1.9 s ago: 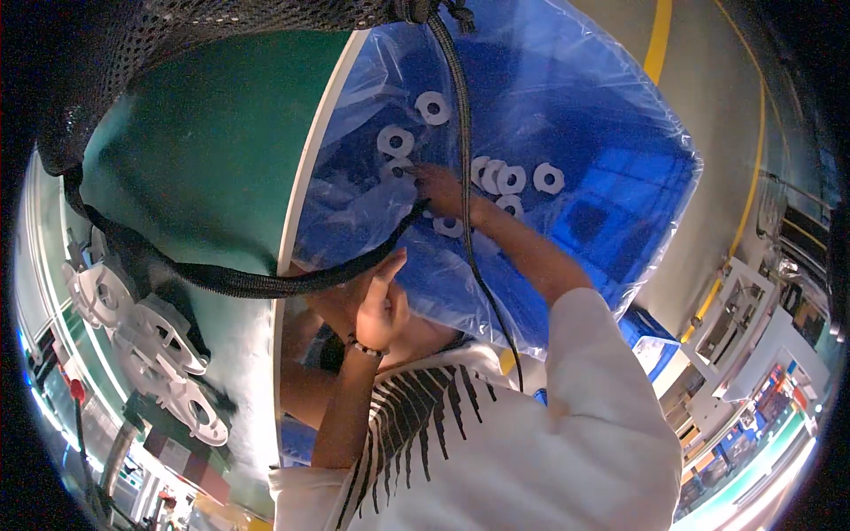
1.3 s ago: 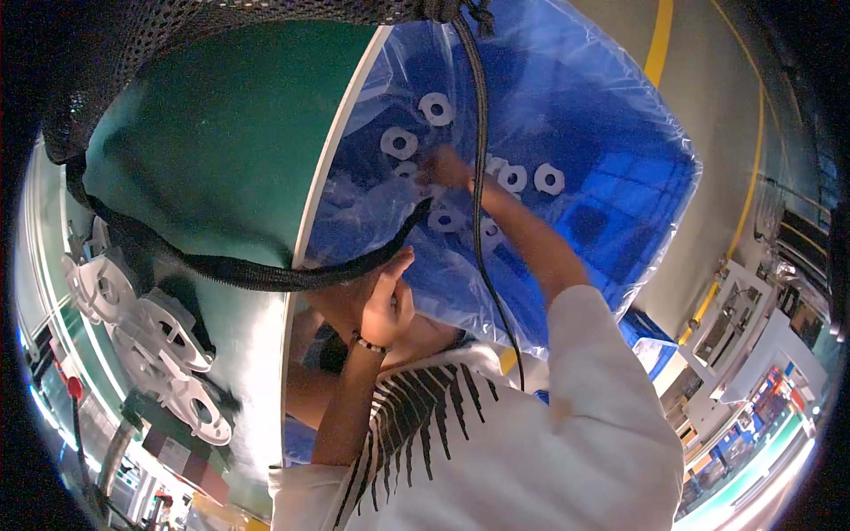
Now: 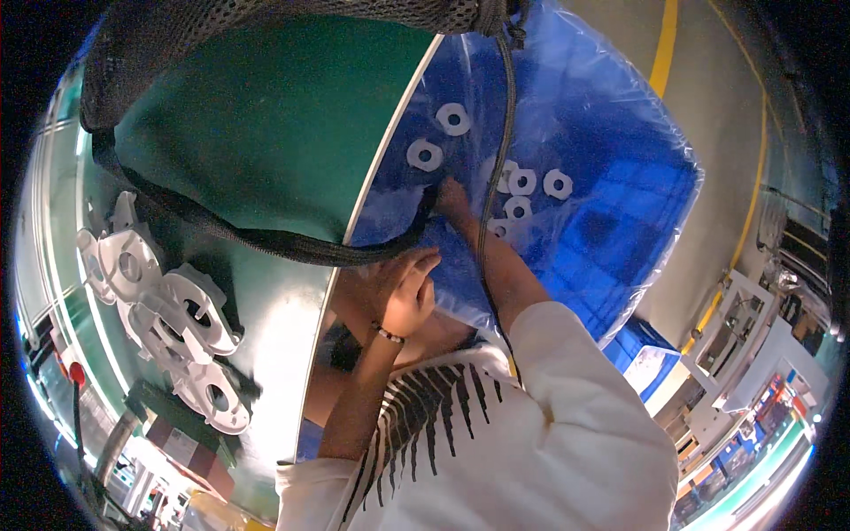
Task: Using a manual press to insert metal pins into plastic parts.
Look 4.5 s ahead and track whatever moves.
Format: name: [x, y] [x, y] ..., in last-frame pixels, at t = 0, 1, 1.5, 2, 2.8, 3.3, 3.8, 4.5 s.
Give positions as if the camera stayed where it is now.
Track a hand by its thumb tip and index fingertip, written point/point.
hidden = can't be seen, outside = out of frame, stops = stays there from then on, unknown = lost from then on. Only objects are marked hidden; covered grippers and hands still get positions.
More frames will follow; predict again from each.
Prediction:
small stack of white plastic parts: hidden hidden [473, 193] [751, 142] [124, 291] stops
left hand: [420, 277]/[434, 256] [429, 283]/[444, 265] [441, 279]/[451, 256] [432, 306]/[430, 282] [366, 362]/[358, 349] [415, 319]/[416, 303] [410, 320]/[408, 300] [407, 321]/[407, 301]
right hand: [433, 193]/[443, 185] [426, 157]/[428, 139] [453, 189]/[464, 175] [699, 97]/[719, 92] unknown

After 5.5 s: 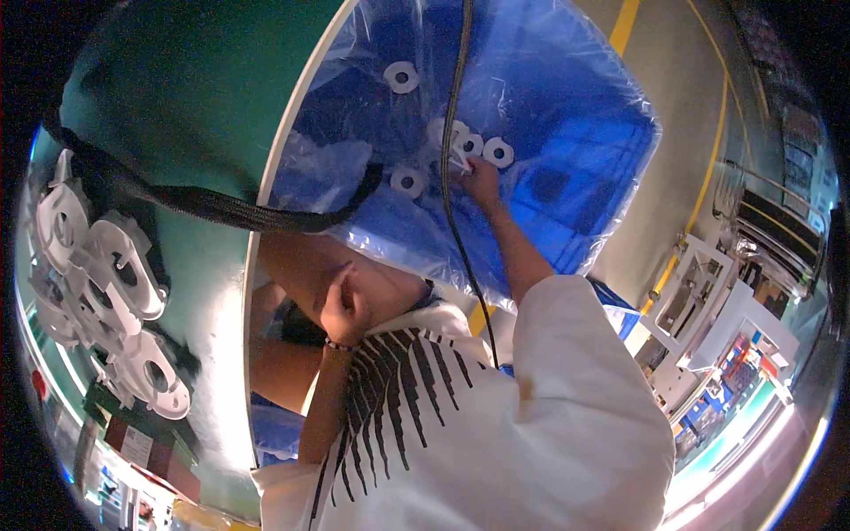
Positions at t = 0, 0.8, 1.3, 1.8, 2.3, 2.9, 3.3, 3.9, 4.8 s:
bunch of white plastic parts: [461, 150] [442, 146] [473, 159] outside [62, 313] [76, 302] stops
white plastic ring part: [401, 77] [401, 77] [401, 77] [401, 77] [401, 77] [401, 77] [401, 77] [401, 77] [409, 95]
left hand: [353, 288]/[348, 265] [355, 289]/[351, 266] [358, 285]/[353, 261] [367, 270]/[358, 250] [356, 271]/[345, 247] [352, 281]/[349, 260] [354, 284]/[347, 260] [355, 285]/[351, 263] [364, 300]/[353, 282]
right hand: [453, 173]/[463, 161] [432, 158]/[459, 127] [474, 154]/[478, 151] [630, 11]/outside [56, 235]/[49, 167] [389, 144]/[387, 139] [405, 187]/[404, 182] [414, 182]/[405, 169] [409, 102]/[421, 92]

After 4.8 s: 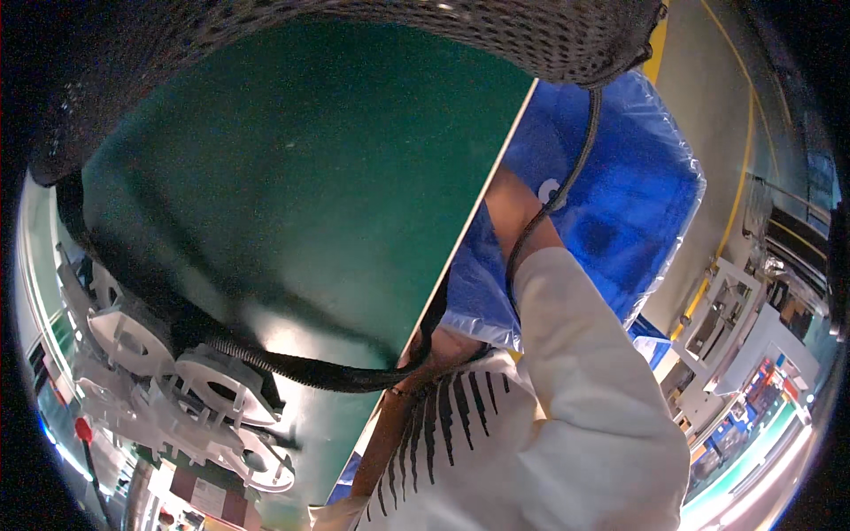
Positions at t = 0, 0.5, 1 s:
white plastic ring part: [464, 140] [468, 151] [548, 193]
right hand: [463, 145]/[473, 134] [470, 154]/[482, 137] [543, 194]/[555, 189]

